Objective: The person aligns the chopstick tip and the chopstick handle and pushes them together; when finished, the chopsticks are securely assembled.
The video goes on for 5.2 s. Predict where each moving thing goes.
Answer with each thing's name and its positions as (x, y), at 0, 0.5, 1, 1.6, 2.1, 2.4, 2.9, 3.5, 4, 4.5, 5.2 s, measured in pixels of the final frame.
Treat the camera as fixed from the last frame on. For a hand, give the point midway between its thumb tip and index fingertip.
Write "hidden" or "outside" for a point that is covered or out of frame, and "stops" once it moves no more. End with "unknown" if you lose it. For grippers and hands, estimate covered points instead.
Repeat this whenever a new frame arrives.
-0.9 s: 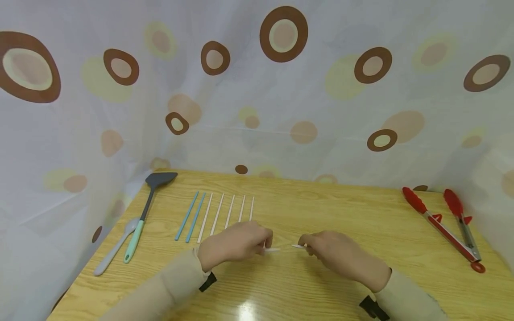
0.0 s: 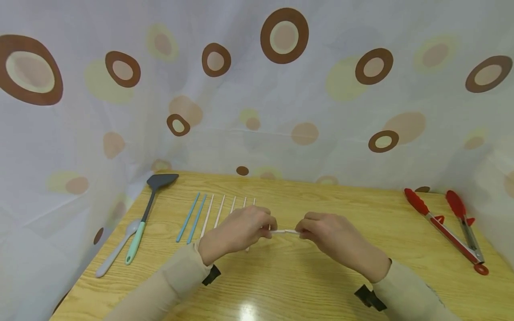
pale pink chopstick tip: (296, 232) (297, 232) (296, 232) (294, 231) (296, 232) (296, 228) (293, 217) (285, 197) (276, 200) (271, 204) (268, 208)
left hand: (279, 233) (279, 232) (278, 230) (280, 229) (280, 230) (284, 231) (290, 233) (289, 220) (281, 227) (275, 227) (272, 228)
right hand: (303, 233) (303, 233) (303, 233) (302, 231) (305, 231) (306, 227) (304, 212) (289, 194) (281, 197) (276, 203) (273, 208)

